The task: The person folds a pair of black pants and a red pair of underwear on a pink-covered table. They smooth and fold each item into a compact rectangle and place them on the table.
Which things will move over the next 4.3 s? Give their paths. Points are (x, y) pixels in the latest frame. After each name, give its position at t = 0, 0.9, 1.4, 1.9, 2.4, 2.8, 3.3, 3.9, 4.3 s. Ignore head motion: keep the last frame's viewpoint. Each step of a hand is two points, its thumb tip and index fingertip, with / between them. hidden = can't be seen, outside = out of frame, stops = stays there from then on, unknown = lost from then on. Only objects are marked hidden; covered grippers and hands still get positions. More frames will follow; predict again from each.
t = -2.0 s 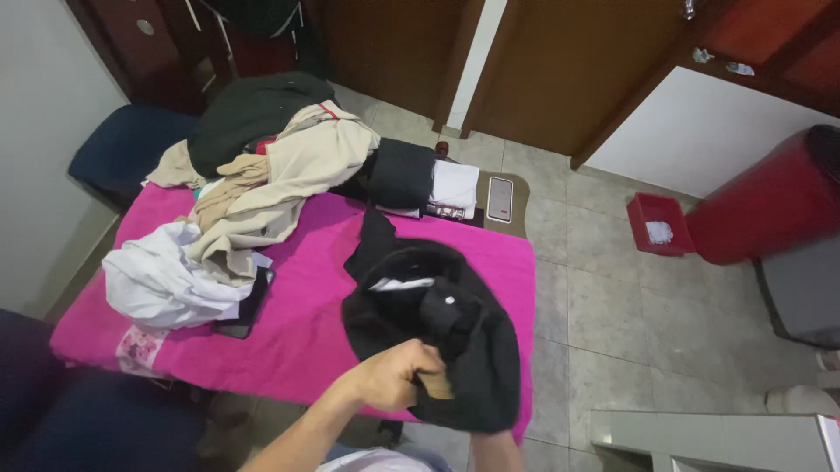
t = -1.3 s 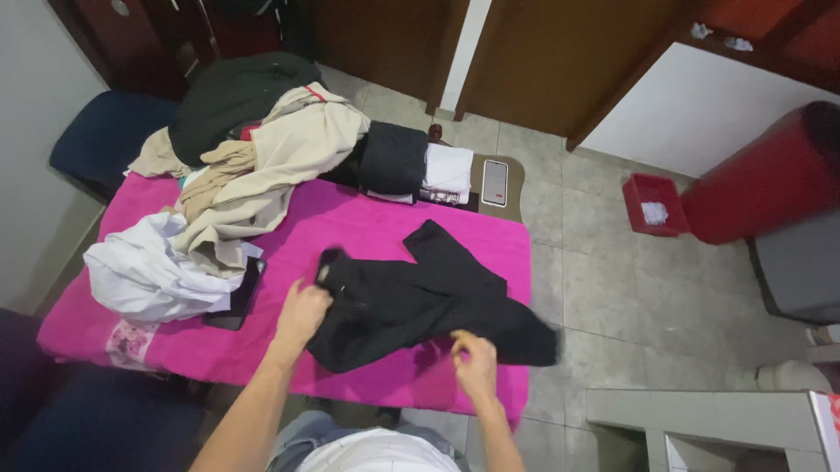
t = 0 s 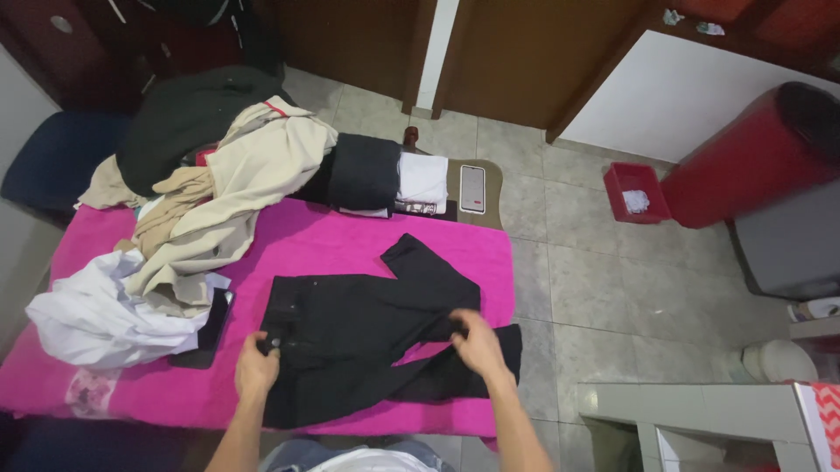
black pants: (367, 330) (372, 328) (370, 306) (363, 326) (353, 334) (345, 333) (351, 341) (333, 334) (335, 321)
left hand: (274, 350)/(265, 335) (277, 344)/(262, 341) (259, 324)/(242, 320) (302, 356)/(286, 336) (304, 398)/(309, 390) (288, 337)/(290, 322) (268, 299)/(268, 265) (215, 282)/(214, 274) (341, 353)/(345, 329)
right hand: (454, 341)/(451, 317) (500, 294)/(500, 282) (512, 294)/(506, 258) (472, 338)/(486, 308) (480, 346)/(477, 334) (458, 349)/(458, 342) (424, 355)/(428, 348) (382, 348)/(386, 335) (449, 292)/(458, 302)

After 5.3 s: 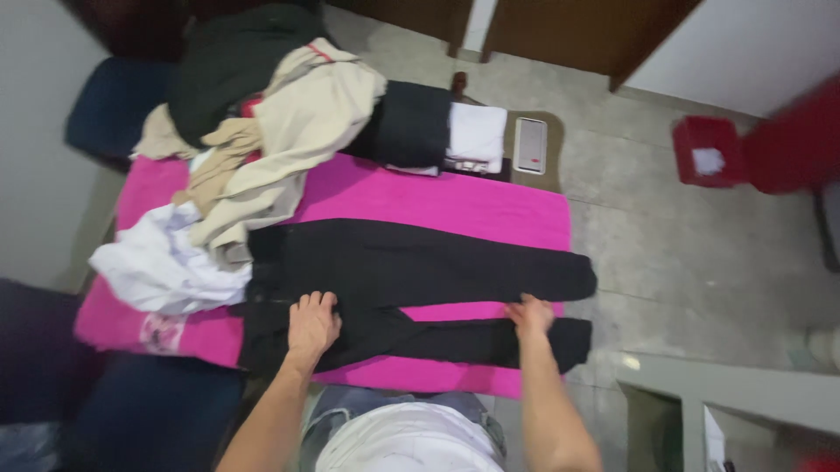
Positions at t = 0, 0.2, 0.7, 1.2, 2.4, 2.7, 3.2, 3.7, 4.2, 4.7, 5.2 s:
black pants: (394, 286) (389, 291) (388, 288) (388, 288) (383, 290) (378, 292) (381, 294) (391, 297) (384, 296) (387, 302) (378, 301)
crumpled white garment: (164, 265) (164, 265) (158, 264) (132, 251) (156, 253) stops
left hand: (336, 317)/(331, 305) (313, 309)/(305, 298) (256, 280)/(231, 270) (219, 250)/(212, 247) (265, 297)/(239, 283) (253, 290)/(225, 277) (373, 314)/(377, 295) (381, 326)/(388, 316) (372, 286)/(367, 261) (336, 267)/(327, 240) (402, 279)/(403, 256)
right hand: (523, 291)/(532, 298) (524, 297)/(546, 300) (399, 304)/(401, 294) (379, 308)/(383, 299) (405, 332)/(420, 318) (452, 317)/(456, 305) (461, 308)/(462, 290) (467, 315)/(463, 308) (379, 295)/(383, 270) (433, 280)/(452, 258) (402, 283)/(407, 256)

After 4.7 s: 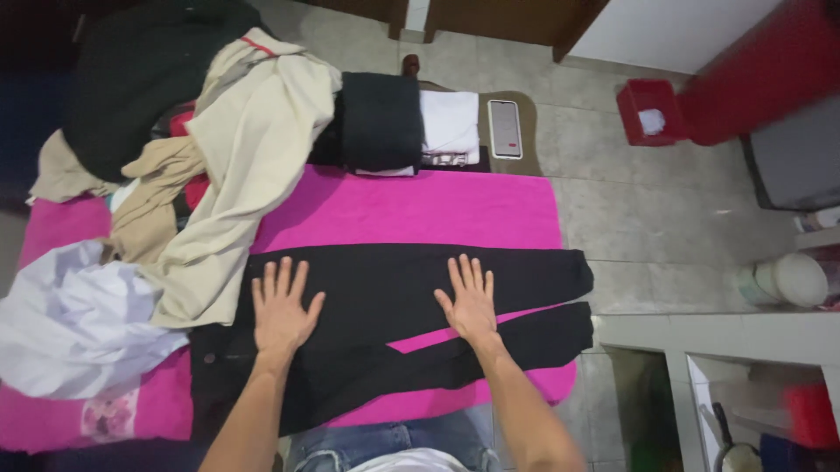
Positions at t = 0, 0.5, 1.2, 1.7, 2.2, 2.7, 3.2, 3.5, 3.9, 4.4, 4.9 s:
left hand: (323, 295)/(306, 265) (401, 295)/(397, 268) (388, 287)/(374, 260) (400, 323)/(395, 308) (389, 337)/(391, 334) (395, 312)/(395, 286) (333, 293)/(318, 264) (315, 281)/(289, 257) (392, 292)/(389, 263) (331, 280)/(313, 251) (318, 292)/(297, 266)
right hand: (436, 290)/(451, 262) (402, 300)/(402, 267) (513, 262)/(525, 240) (571, 281)/(585, 263) (572, 278)/(583, 254) (413, 301)/(417, 270) (487, 278)/(502, 254) (497, 273)/(517, 251) (396, 290)/(396, 262) (472, 268)/(484, 242) (523, 268)/(540, 247)

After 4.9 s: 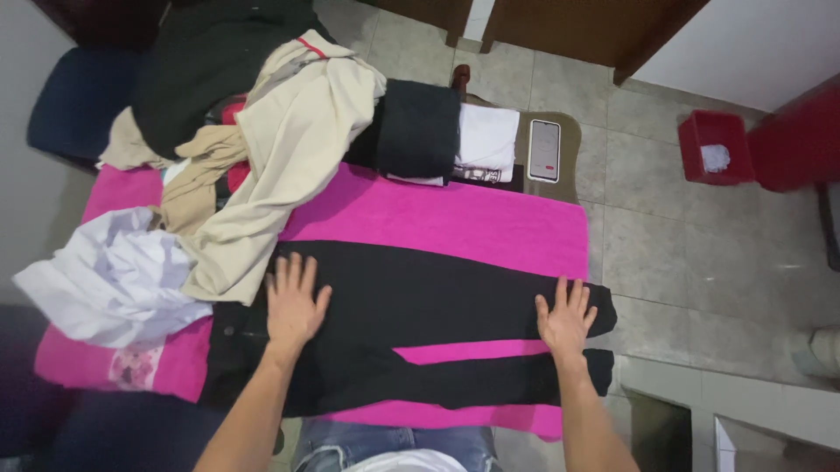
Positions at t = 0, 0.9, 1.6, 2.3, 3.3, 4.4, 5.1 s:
black pants: (394, 321) (390, 327) (411, 299) (408, 295) (401, 295) (398, 307) (398, 307)
left hand: (328, 290)/(313, 263) (273, 407)/(288, 385) (296, 267)/(308, 261) (332, 256)/(339, 253) (302, 319)/(316, 299) (248, 251)/(242, 241) (171, 205)/(145, 200)
right hand: (537, 297)/(558, 279) (512, 413)/(496, 379) (566, 318)/(555, 312) (496, 299)/(497, 291) (502, 327)/(490, 306) (465, 338)/(454, 306) (432, 338)/(431, 306)

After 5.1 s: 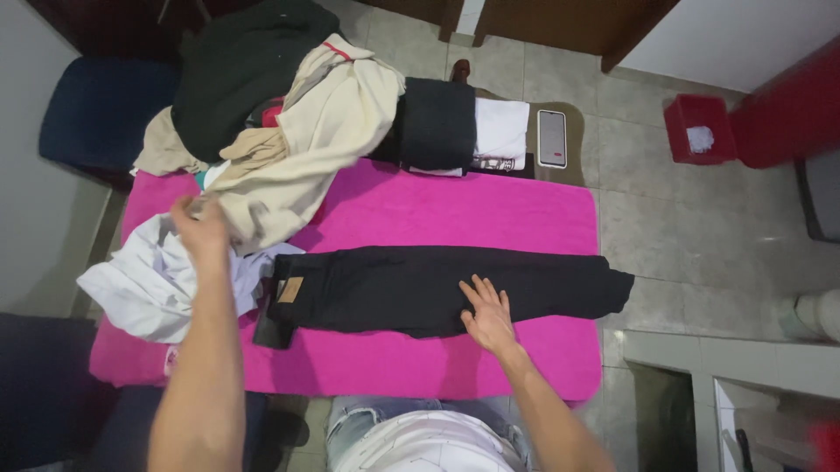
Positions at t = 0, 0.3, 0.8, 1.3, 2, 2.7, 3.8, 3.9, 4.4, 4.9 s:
left hand: (216, 204)/(193, 200) (365, 282)/(359, 270) (349, 275)/(337, 250) (426, 331)/(409, 295) (429, 324)/(444, 301) (424, 344)/(428, 295) (414, 273)/(404, 245) (398, 269)/(387, 242) (351, 270)/(357, 245) (359, 260)/(329, 236)
right hand: (466, 314)/(461, 286) (469, 311)/(468, 291) (518, 304)/(519, 312) (519, 293)/(520, 297) (554, 281)/(558, 294) (596, 286)/(581, 284) (465, 291)/(472, 261) (470, 289)/(478, 260) (520, 279)/(534, 253) (523, 281)/(539, 254)

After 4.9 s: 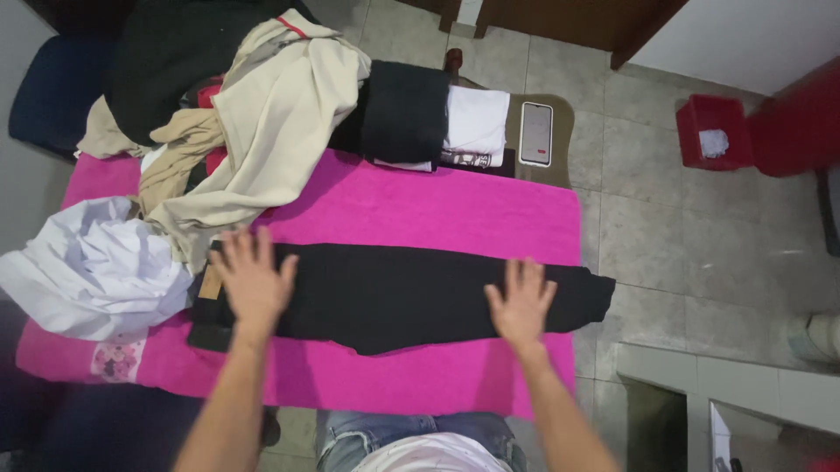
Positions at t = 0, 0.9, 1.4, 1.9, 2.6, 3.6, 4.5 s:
black pants: (394, 296) (384, 296) (380, 292) (383, 290) (391, 292) (368, 294) (369, 297)
left hand: (300, 259)/(267, 230) (382, 311)/(373, 283) (386, 322)/(367, 293) (380, 328)/(365, 300) (383, 350)/(369, 315) (479, 280)/(468, 273) (494, 286)/(484, 275)
right hand: (487, 289)/(508, 261) (498, 298)/(509, 270) (578, 289)/(594, 279) (594, 295)/(592, 294) (602, 295)/(604, 287) (492, 328)/(515, 300) (489, 325)/(497, 310)

